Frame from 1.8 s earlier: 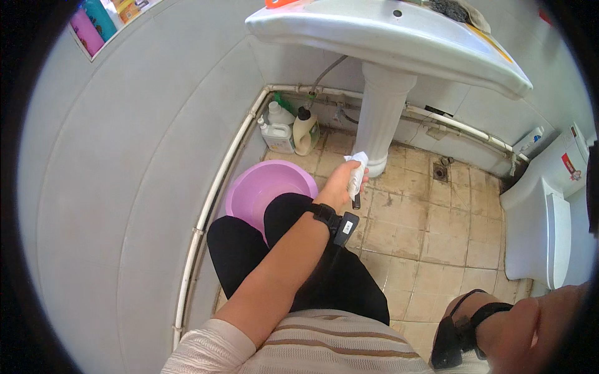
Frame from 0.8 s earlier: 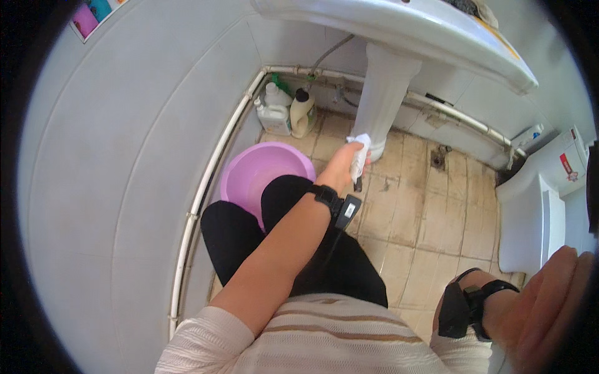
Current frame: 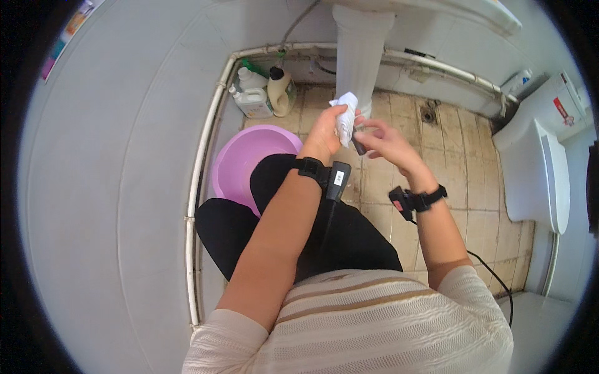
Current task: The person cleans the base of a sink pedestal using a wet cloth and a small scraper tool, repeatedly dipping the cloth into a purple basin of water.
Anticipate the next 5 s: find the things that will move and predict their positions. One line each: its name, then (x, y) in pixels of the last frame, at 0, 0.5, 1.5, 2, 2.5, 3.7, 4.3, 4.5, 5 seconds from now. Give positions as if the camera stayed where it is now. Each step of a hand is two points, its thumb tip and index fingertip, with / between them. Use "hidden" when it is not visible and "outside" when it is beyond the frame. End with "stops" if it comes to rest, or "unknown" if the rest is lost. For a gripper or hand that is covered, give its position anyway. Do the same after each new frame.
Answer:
white cloth: (346, 116) (303, 99) (292, 85) (282, 92) (290, 92) (298, 98) (304, 93) (298, 94) (300, 90)
small metal scraper: (358, 143) (349, 143) (327, 139) (325, 142) (328, 135) (328, 144) (330, 142) (327, 140) (329, 135)
left hand: (344, 106)/(352, 105) (298, 87)/(301, 87) (288, 72)/(293, 73) (278, 80)/(284, 82) (289, 84)/(290, 86) (298, 95)/(292, 93) (305, 90)/(300, 88) stops
right hand: (365, 133)/(367, 124) (363, 149)/(367, 149) (335, 151)/(335, 147) (331, 146)/(332, 145) (332, 142)/(335, 142) (336, 149)/(336, 149) (338, 149)/(339, 149) (336, 150)/(337, 150) (339, 143)/(340, 143)

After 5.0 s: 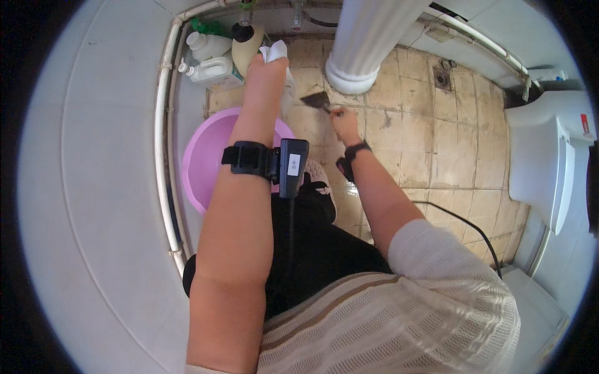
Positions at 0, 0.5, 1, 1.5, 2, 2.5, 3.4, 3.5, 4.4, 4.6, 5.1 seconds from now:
white cloth: (279, 58) (277, 59) (280, 58) (277, 58) (280, 60) (274, 62) (276, 68) (268, 68) (273, 67) (271, 70) (274, 63)
small metal scraper: (320, 102) (320, 108) (321, 91) (321, 97) (328, 108) (324, 107) (315, 117) (316, 125) (314, 115) (316, 124) (313, 104)
left hand: (285, 56)/(277, 54) (282, 55)/(275, 54) (284, 54)/(277, 52) (278, 52)/(273, 50) (281, 49)/(274, 48) (274, 51)/(268, 49) (277, 51)/(267, 50) (270, 53)/(260, 52) (272, 55)/(262, 52) (270, 56)/(260, 53) (272, 53)/(265, 52)
right hand: (334, 112)/(336, 111) (332, 118)/(334, 116) (334, 107)/(334, 104) (334, 109)/(334, 105) (338, 118)/(340, 115) (334, 120)/(335, 114) (326, 130)/(329, 125) (323, 132)/(327, 128) (322, 124)/(325, 122) (322, 134)/(327, 129) (322, 122)/(323, 115)

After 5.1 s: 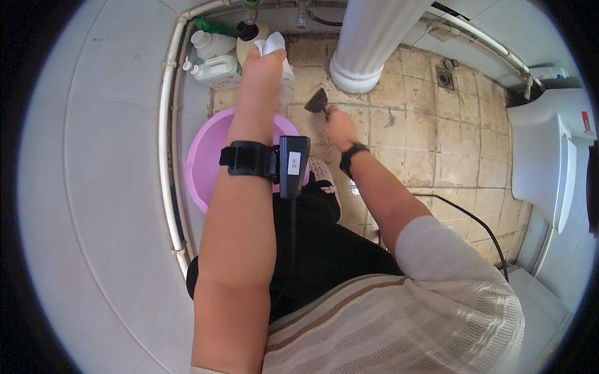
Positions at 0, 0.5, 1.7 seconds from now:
small metal scraper: (319, 103) (361, 116) (345, 111)
left hand: (281, 50)/(274, 49) (291, 42)/(282, 42) (295, 40)/(286, 39)
right hand: (328, 121)/(329, 114) (375, 123)/(375, 119) (361, 117)/(362, 115)

